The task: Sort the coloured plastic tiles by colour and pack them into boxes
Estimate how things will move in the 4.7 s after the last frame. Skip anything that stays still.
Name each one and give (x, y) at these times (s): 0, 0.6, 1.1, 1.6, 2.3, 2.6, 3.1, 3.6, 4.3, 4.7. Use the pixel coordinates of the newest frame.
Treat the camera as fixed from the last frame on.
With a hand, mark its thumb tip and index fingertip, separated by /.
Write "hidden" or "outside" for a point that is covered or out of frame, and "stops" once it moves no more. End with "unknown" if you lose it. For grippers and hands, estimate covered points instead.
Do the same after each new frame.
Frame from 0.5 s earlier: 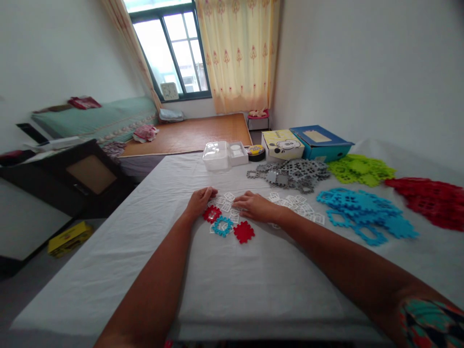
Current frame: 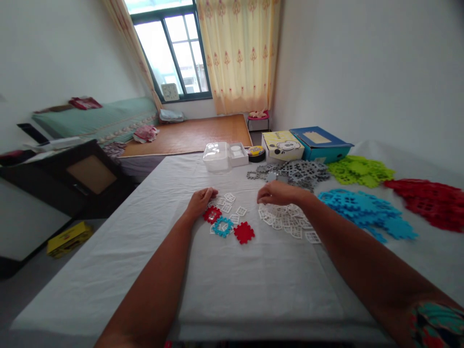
right hand: (259, 201)/(257, 204) (245, 199)/(246, 202) (233, 211)/(228, 205) (242, 211)/(238, 206) (243, 212)/(242, 206) (247, 207)/(244, 203) (237, 210)/(225, 205) (245, 205)/(235, 202) (233, 218)/(229, 213) (252, 198)/(251, 200)

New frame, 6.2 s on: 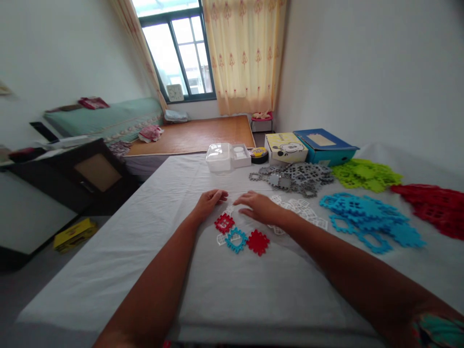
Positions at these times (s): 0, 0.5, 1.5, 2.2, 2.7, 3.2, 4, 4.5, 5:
solid red tile: (258, 243) (258, 243) (258, 243) (420, 185) hidden hidden hidden hidden hidden
right hand: (241, 210)/(236, 206) (229, 227)/(222, 216) (281, 235)/(274, 223) (408, 187)/(412, 179) (308, 197)/(302, 187) (246, 247)/(236, 226) (246, 217)/(235, 214) (242, 220)/(237, 215) (236, 216)/(231, 214)

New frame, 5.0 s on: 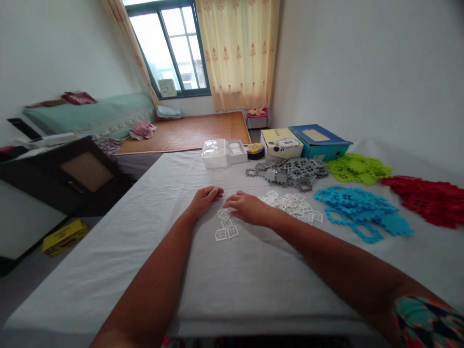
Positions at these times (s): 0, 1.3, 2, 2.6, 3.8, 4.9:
white window tile: (221, 234) (221, 234) (221, 234) (221, 234) (218, 238) (250, 223)
white window tile: (226, 221) (226, 221) (225, 223) (253, 211) hidden hidden
right hand: (233, 212)/(228, 210) (234, 216)/(233, 216) (231, 226)/(222, 229) (248, 204)/(247, 207) (221, 247)/(217, 244) (319, 223)/(302, 208)

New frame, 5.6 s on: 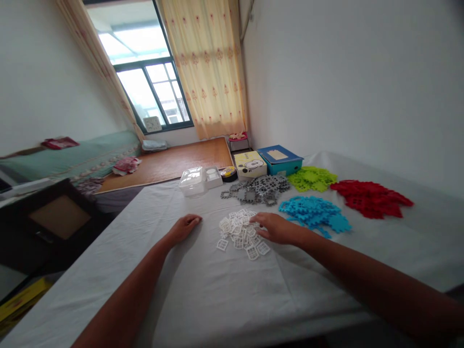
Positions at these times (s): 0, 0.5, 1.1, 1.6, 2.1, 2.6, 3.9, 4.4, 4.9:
clear plastic box: (193, 185) (193, 185) (194, 181) (189, 209) (194, 214) (193, 219) stops
clear plastic lid: (191, 176) (191, 176) (192, 174) (187, 201) (187, 206) (147, 229) (150, 244) (146, 244) (146, 244)
left hand: (200, 219)/(202, 220) (205, 205)/(208, 203) (203, 183)/(200, 179) (197, 220)/(201, 207) (197, 209)/(197, 205) (125, 229)/(127, 229) (132, 245)/(131, 241) (209, 232)/(218, 227) (208, 237)/(218, 229)
right hand: (258, 233)/(249, 224) (264, 220)/(255, 219) (262, 222)/(253, 224) (267, 217)/(258, 218) (269, 215)/(261, 216) (269, 217)/(260, 217) (267, 224)/(259, 226) (241, 200)/(235, 203) (237, 221)/(230, 224)

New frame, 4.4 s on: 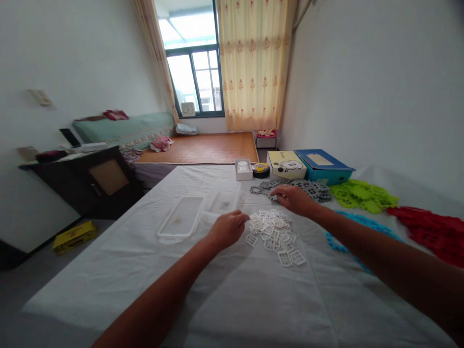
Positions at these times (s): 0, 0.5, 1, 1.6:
left hand: (241, 221)/(249, 219) (239, 226)/(250, 221) (231, 212)/(233, 204) (224, 197)/(225, 189)
right hand: (279, 198)/(271, 199) (271, 219)/(263, 219) (370, 215)/(362, 201) (359, 236)/(352, 205)

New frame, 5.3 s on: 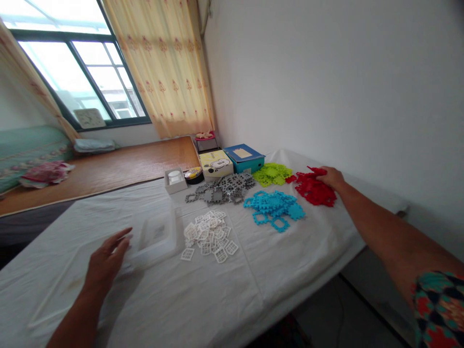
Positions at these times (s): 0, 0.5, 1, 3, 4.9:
bunch of red tiles: (317, 175) (321, 170) (253, 171) (154, 231) (154, 231)
bunch of red tiles: (316, 193) (316, 193) (316, 193) hidden (257, 172)
right hand: (316, 177)/(316, 172) (321, 172)/(319, 167) (248, 174)/(248, 167) unknown

